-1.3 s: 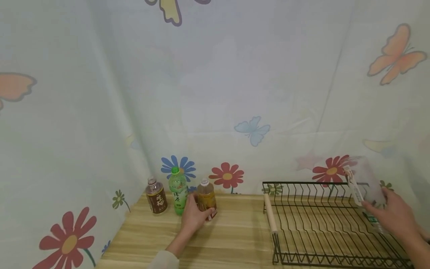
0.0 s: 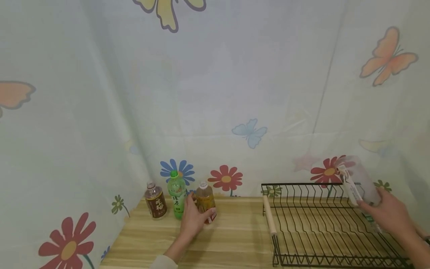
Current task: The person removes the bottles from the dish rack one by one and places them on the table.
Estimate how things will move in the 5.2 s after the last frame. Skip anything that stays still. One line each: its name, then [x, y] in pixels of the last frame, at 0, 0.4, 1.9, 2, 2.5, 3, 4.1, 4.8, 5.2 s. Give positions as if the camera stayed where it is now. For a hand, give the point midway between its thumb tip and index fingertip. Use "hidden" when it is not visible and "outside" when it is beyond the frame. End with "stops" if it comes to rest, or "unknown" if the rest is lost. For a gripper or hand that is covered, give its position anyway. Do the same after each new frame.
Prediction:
clear plastic bottle with green and white label: [359, 189] [352, 185] [274, 201] [272, 202] [271, 204] [271, 202] [273, 206] [260, 194] [255, 179]
left hand: [200, 198] [198, 189] [255, 199] [256, 200] [255, 201] [255, 201] [258, 205] [248, 193] [245, 185]
right hand: [358, 194] [351, 186] [282, 200] [279, 202] [272, 204] [267, 203] [268, 205] [279, 193] [291, 191]

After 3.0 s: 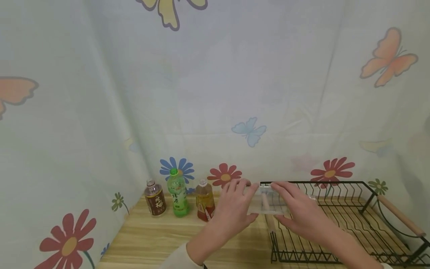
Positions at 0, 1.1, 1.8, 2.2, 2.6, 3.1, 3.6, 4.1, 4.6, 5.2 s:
clear plastic bottle with green and white label: [270, 200] [272, 203] [260, 191] [254, 177] [253, 180] [246, 185] [245, 192] [245, 195] stops
left hand: [254, 199] [257, 202] [247, 191] [244, 183] [245, 185] [239, 187] [237, 193] [236, 197] stops
right hand: [266, 200] [267, 202] [278, 190] [290, 188] [294, 214] [305, 242] [307, 250] [306, 253] stops

